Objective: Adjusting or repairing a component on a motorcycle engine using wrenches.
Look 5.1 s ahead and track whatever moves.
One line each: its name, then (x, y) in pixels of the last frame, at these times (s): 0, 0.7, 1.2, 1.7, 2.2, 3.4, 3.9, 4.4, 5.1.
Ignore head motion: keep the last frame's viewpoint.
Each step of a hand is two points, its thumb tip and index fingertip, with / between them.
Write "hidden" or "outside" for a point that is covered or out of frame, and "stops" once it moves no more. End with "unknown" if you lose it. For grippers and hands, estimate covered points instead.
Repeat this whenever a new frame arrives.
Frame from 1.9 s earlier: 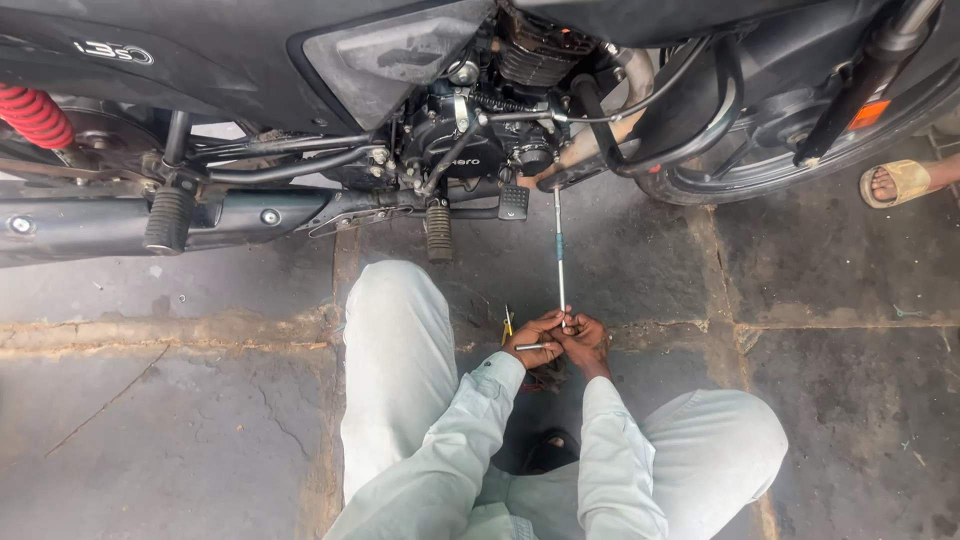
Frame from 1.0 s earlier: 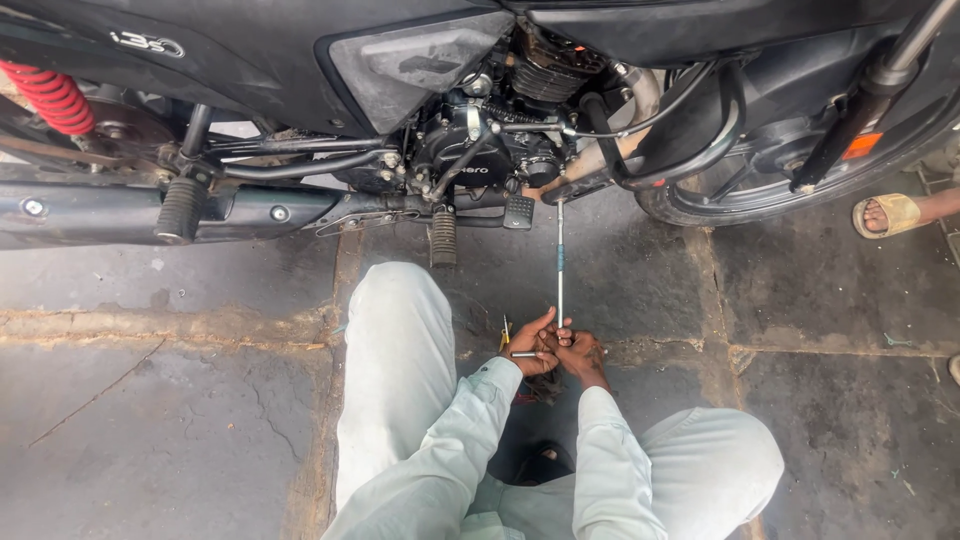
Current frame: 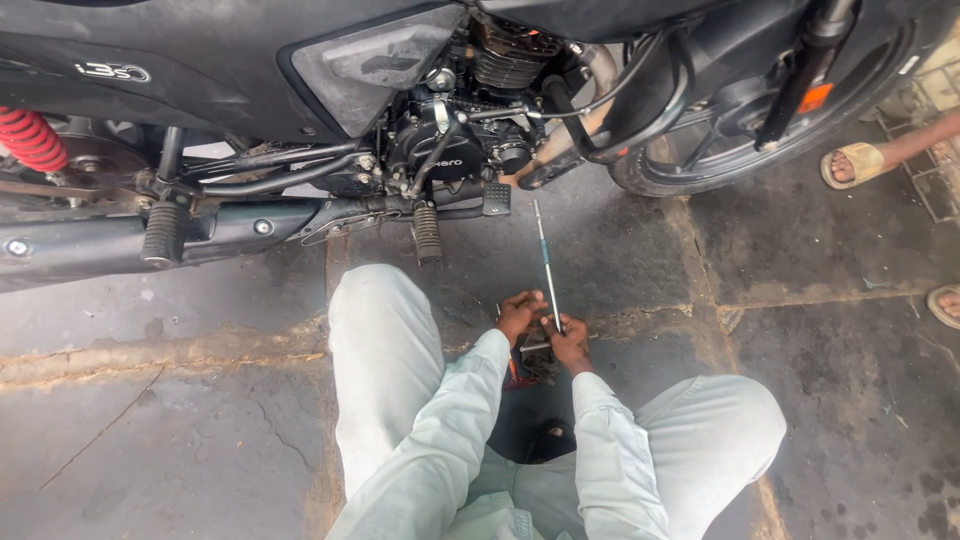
silver T-handle socket wrench with blue band: (547, 274) (596, 261) (598, 246) (603, 241) stops
left hand: (541, 293)/(542, 294) (592, 261)/(597, 249) (597, 259)/(599, 239) (605, 269)/(602, 249) (620, 281)/(625, 287) stops
right hand: (542, 318)/(544, 321) (599, 308)/(612, 298) (603, 301)/(617, 294) (609, 297)/(619, 285) (625, 290)/(616, 290) (616, 320)/(626, 308) (636, 312)/(619, 316) (622, 331)/(636, 316) (624, 322)/(627, 318)

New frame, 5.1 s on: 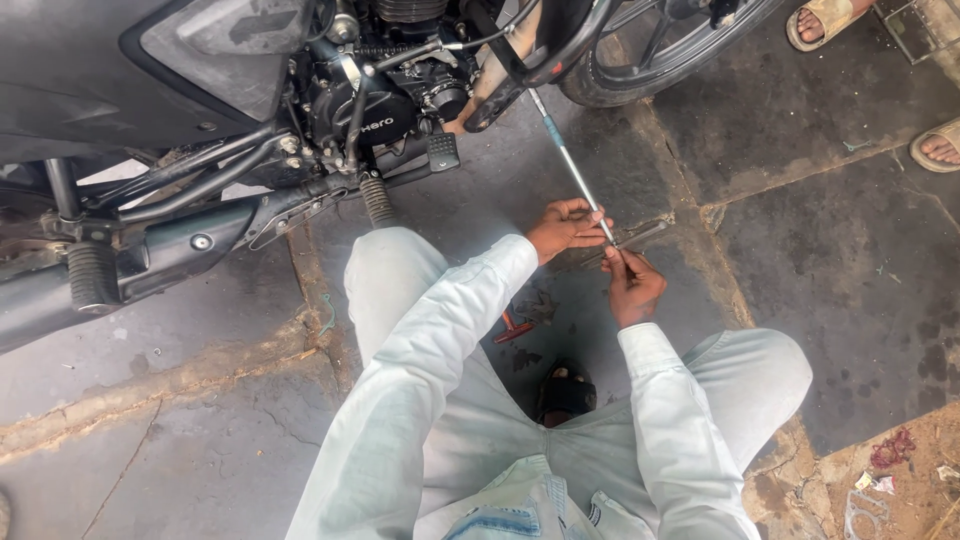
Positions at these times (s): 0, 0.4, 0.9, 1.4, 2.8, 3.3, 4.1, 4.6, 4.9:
right hand: (609, 251)/(611, 245) (628, 241)/(617, 252) (616, 246)/(618, 258) (608, 257)/(617, 237) (610, 244)/(622, 236) (621, 236)/(611, 251) (616, 239)/(612, 241) (624, 249)/(634, 237) (597, 255)/(617, 234)

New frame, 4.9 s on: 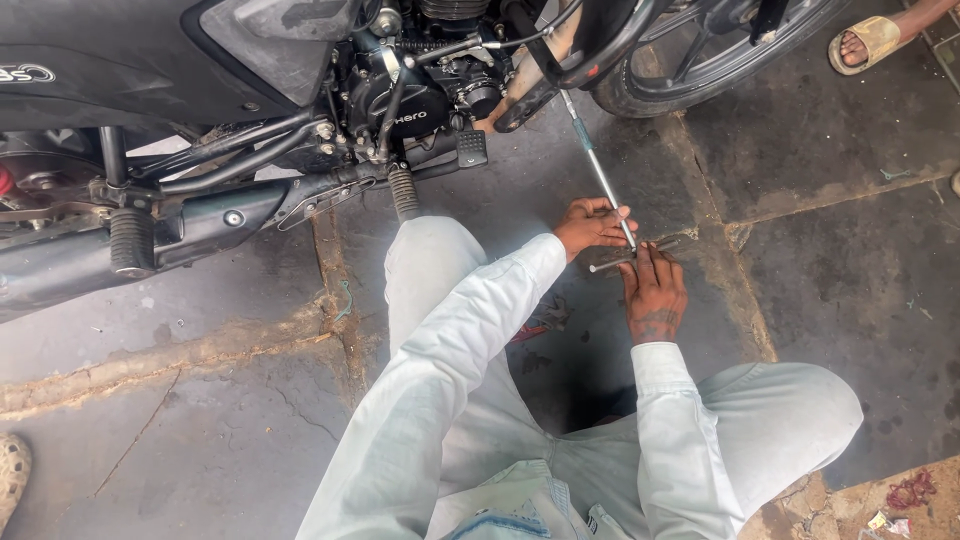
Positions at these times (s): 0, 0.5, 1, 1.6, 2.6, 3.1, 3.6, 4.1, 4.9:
left hand: (625, 209)/(625, 216) (626, 214)/(627, 221) (626, 208)/(627, 216) (631, 214)/(635, 216) (646, 247)/(649, 254) (646, 242)/(612, 264) (642, 245)/(617, 266) (636, 245)/(614, 268) (639, 252)/(607, 272)
right hand: (619, 263)/(642, 243) (664, 241)/(632, 259) (616, 269)/(654, 241) (646, 249)/(639, 258) (648, 238)/(640, 251) (658, 234)/(707, 219) (639, 251)/(647, 222) (643, 252)/(652, 235) (640, 255)/(664, 238)

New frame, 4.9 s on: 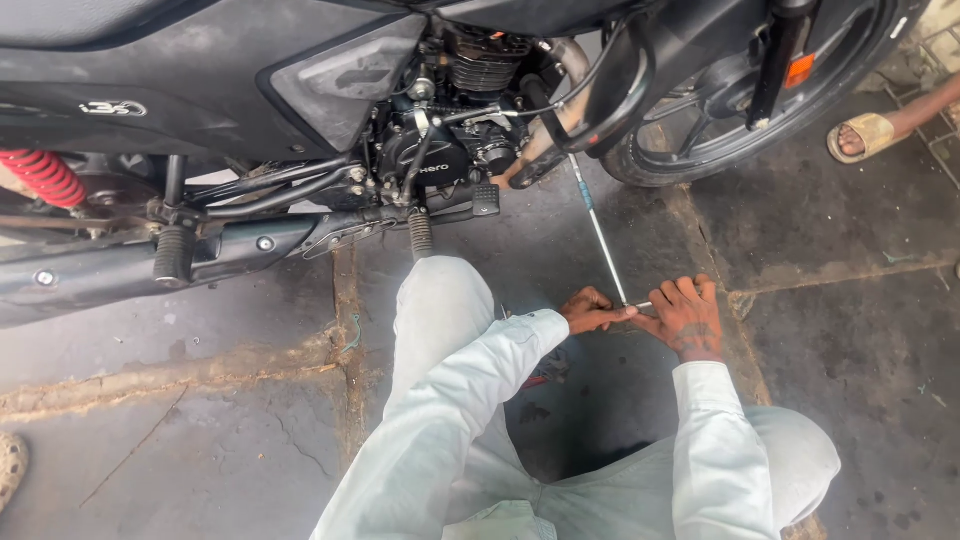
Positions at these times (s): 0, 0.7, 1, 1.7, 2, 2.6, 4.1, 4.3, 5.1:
left hand: (634, 311)/(604, 329) (634, 304)/(597, 329) (639, 307)/(609, 323) (633, 307)/(605, 330) (632, 310)/(608, 334) (603, 274)/(627, 297) (608, 278)/(631, 275) (605, 279)/(629, 275) (597, 269)/(626, 275)

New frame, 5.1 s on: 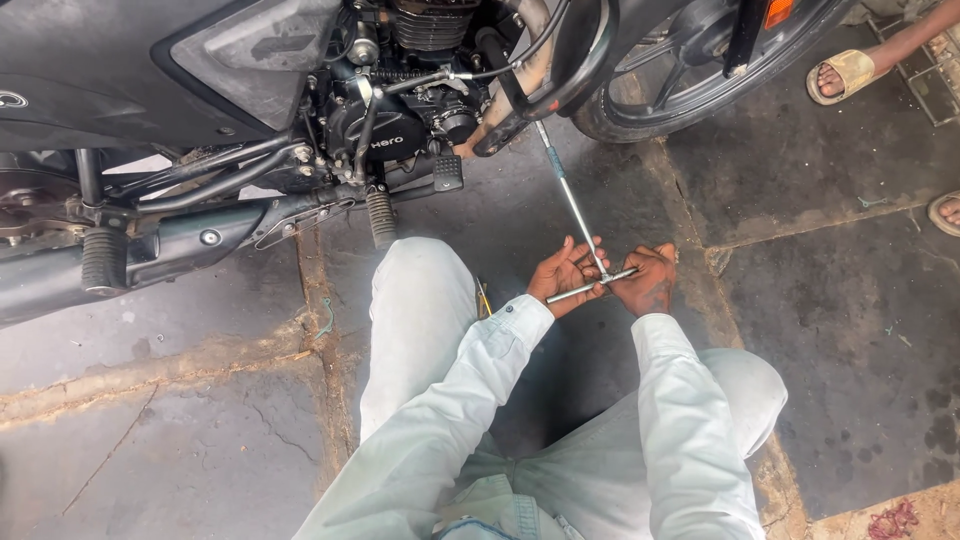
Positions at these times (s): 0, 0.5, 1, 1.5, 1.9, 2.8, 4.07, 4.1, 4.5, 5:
silver T-handle socket wrench with blue band: (571, 201) (576, 199) (575, 202) (555, 231) (536, 235) (531, 225) (518, 228) (511, 229) (434, 243) (457, 247)
left hand: (567, 237)/(598, 241) (570, 235)/(601, 242) (583, 248)/(593, 233) (574, 265)/(573, 237) (560, 257)/(551, 242) (586, 291)/(563, 268) (559, 217)/(550, 230) (548, 215)/(538, 227) (446, 232)/(424, 226) (463, 241)/(452, 222)
right hand: (604, 276)/(628, 281) (608, 274)/(631, 281) (606, 280)/(609, 265) (569, 293)/(580, 284) (544, 291)/(549, 279) (538, 273)/(537, 270) (518, 252)/(515, 254) (513, 253)/(511, 254) (450, 254)/(445, 268) (466, 271)/(459, 280)

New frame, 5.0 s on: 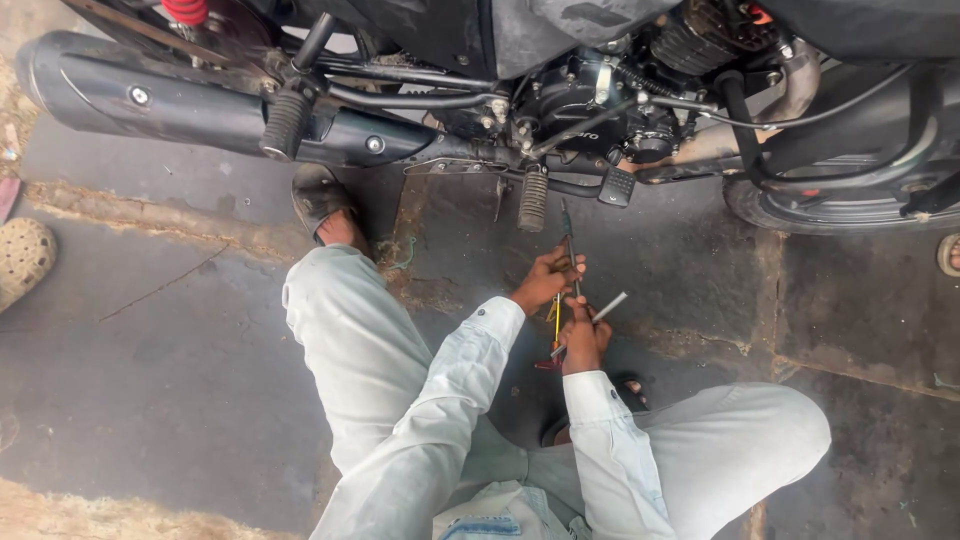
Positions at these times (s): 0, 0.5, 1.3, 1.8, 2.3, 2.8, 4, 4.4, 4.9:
silver T-handle socket wrench with blue band: (574, 270) (641, 246) (655, 187) (642, 177) (625, 176) (618, 180) (636, 189) (610, 196) (614, 197)
left hand: (582, 268)/(571, 242) (618, 269)/(615, 241) (582, 275)/(600, 222) (578, 276)/(602, 223) (577, 276)/(603, 223) (575, 284)/(595, 220) (606, 227)/(593, 221) (565, 193)/(561, 205) (576, 261)/(591, 213)
right hand: (578, 298)/(565, 302) (659, 254)/(666, 261) (647, 213)/(660, 221) (637, 203)/(649, 207) (624, 200)/(637, 209) (619, 199)/(640, 194) (595, 193)/(615, 206) (598, 182)/(616, 188) (593, 199)/(609, 204)

